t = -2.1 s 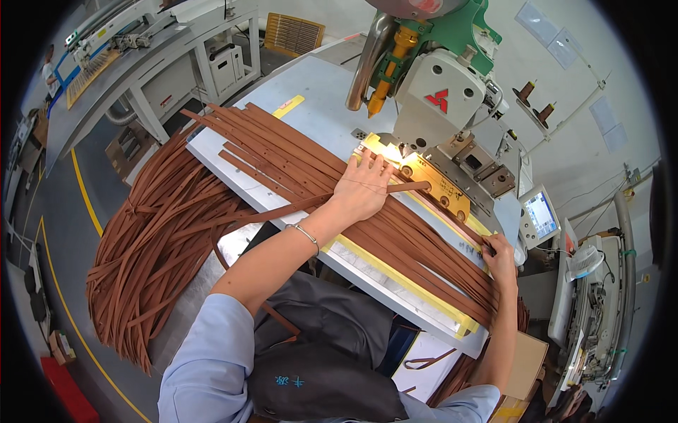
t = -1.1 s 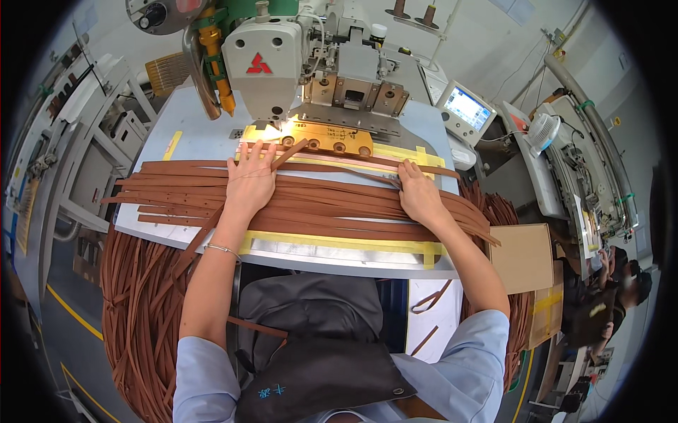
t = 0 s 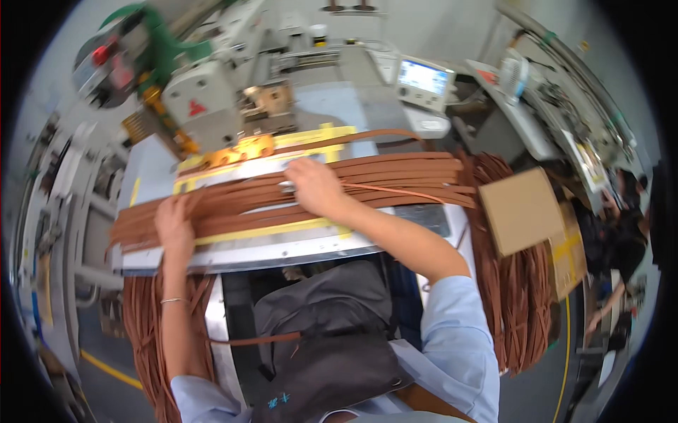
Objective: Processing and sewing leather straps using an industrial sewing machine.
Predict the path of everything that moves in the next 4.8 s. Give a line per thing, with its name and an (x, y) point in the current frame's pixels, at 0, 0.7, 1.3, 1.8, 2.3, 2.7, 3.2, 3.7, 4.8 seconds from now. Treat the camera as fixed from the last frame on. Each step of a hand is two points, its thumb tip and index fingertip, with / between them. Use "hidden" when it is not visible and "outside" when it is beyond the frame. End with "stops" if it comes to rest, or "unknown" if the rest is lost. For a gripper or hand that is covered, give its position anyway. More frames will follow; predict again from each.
brown leather strap: (193, 205) (204, 250) (254, 235) (275, 237) (276, 240) (282, 235) (296, 220) (224, 274) hidden
metal thread snips: (288, 187) (284, 204) (277, 230) (301, 224) (304, 224) (308, 223) (328, 229) hidden (368, 186)
left hand: (180, 220)/(184, 196) (155, 201)/(202, 183) (273, 285)/(280, 271) (289, 291)/(306, 282) unknown
right hand: (302, 185)/(292, 176) (262, 244)/(256, 240) (250, 242)/(236, 241) (275, 233)/(253, 232) (278, 233)/(255, 231) (283, 233)/(260, 231) (303, 238)/(280, 233) (308, 308)/(288, 309) (372, 188)/(367, 177)

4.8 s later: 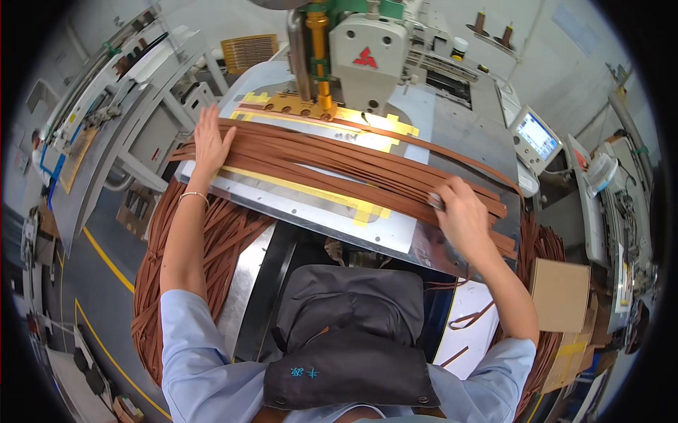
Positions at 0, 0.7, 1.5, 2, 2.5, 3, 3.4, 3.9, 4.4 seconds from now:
bunch of brown leather straps: (334, 166) (346, 171) (378, 189) (380, 201) (367, 193) (361, 178) (357, 168) stops
metal thread snips: (435, 201) (391, 192) (467, 223) (514, 236) hidden hidden hidden hidden hidden
left hand: (234, 129)/(217, 107) (274, 144)/(284, 127) (251, 153)/(256, 132) (298, 183)/(298, 142) (307, 182)/(297, 143) unknown
right hand: (438, 205)/(439, 192) (398, 194)/(411, 172) (466, 225)/(475, 204) (512, 227)/(512, 221) (473, 187)/(456, 162) (419, 156)/(406, 138) (399, 142)/(391, 131) (432, 135)/(422, 119) (409, 138)/(406, 135)

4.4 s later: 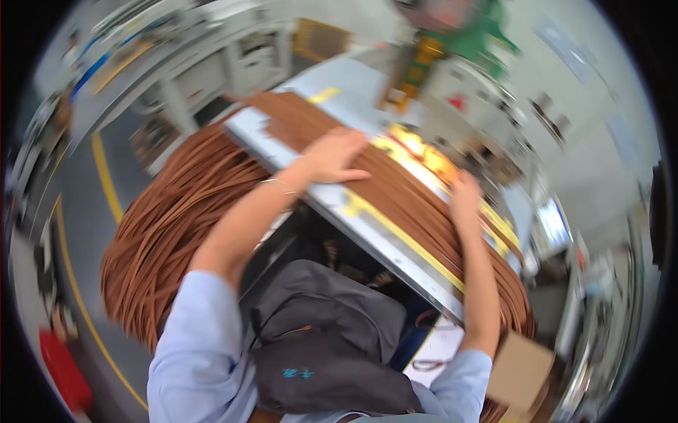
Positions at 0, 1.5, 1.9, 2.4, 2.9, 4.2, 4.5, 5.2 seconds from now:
bunch of brown leather straps: (397, 199) (397, 199) (397, 199) (397, 199) (397, 199) (397, 199) (397, 199) (389, 185)
metal thread snips: hidden hidden hidden hidden hidden (498, 279) (499, 279) (448, 244)
left hand: (365, 176)/(365, 141) (339, 131)/(352, 116) (344, 137)/(355, 121) (343, 141)/(357, 124) (349, 158)/(365, 136) (351, 149)/(350, 121) (331, 175)/(335, 152) (315, 165)/(316, 144)
right hand: (456, 187)/(455, 183) (427, 156)/(429, 153) (429, 162)/(431, 158) (429, 165)/(431, 161) (441, 182)/(445, 178) (498, 279)/(504, 261) (500, 277)/(504, 262) (560, 312)/(564, 298)

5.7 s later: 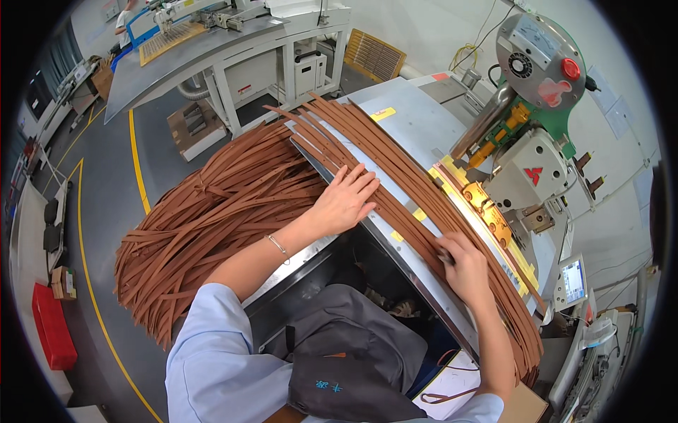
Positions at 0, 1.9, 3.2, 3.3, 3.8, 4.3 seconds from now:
bunch of brown leather straps: (418, 215) (422, 217) (410, 206) stops
metal thread snips: (445, 256) (461, 252) (422, 206) (422, 204) (429, 204) (427, 211)
left hand: (373, 207)/(376, 182) (364, 195)/(365, 175) (375, 190)/(375, 169) stops
right hand: (448, 256)/(442, 242) (455, 260)/(459, 254) (424, 214)/(425, 202) (425, 210)/(427, 200) stops

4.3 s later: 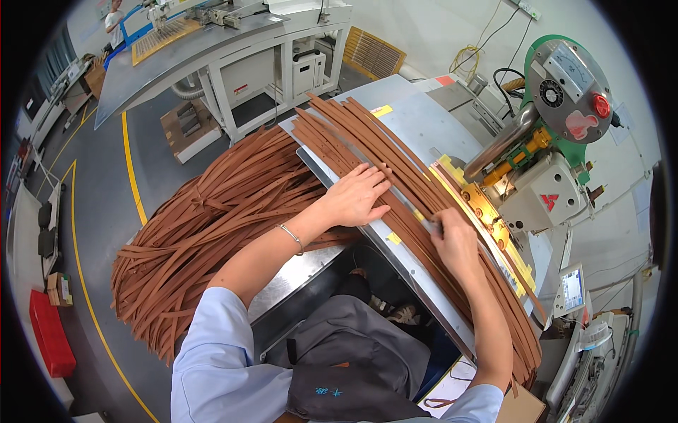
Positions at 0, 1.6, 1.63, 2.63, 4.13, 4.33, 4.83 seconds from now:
bunch of brown leather straps: (415, 209) (437, 240) (439, 239) (459, 264) (430, 233) stops
metal thread snips: (436, 227) (472, 265) (475, 267) (523, 304) (461, 202) (459, 198) (470, 207)
left hand: (384, 206)/(387, 182) (421, 214)/(431, 186) (419, 213)/(429, 185) (397, 188)/(414, 165) (413, 199)/(413, 176) (413, 198)/(411, 177) (416, 195)/(416, 173)
right hand: (437, 228)/(441, 219) (464, 266)/(481, 249) (469, 272)/(487, 256) (517, 305)/(523, 303) (458, 210)/(463, 205) (456, 202)/(460, 203) (467, 213)/(471, 215)

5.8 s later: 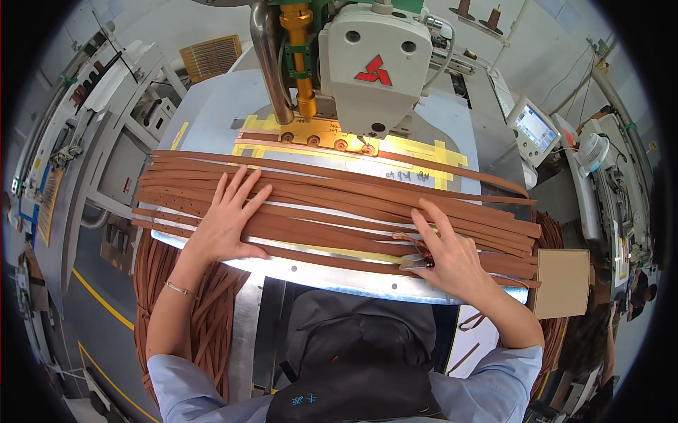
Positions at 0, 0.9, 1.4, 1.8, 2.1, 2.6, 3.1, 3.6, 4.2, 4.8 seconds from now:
brown leather strap: (432, 165) (432, 165) (432, 165) (432, 165) (432, 165) (446, 174) (440, 179) (412, 229) (376, 216) (373, 219)
bunch of brown leather straps: (328, 211) (313, 214) stops
metal thread snips: (417, 261) (574, 293) (515, 247) (398, 177) (395, 148) (440, 170) (440, 170) (435, 206) hidden hidden
right hand: (406, 264)/(414, 215) (571, 295)/(576, 288) (575, 297)/(570, 295) (402, 190)/(408, 173) (395, 157)/(404, 148) (430, 178)/(438, 172) (434, 182)/(440, 172) (419, 245)/(423, 227) (353, 208)/(325, 193) (353, 212)/(332, 202)

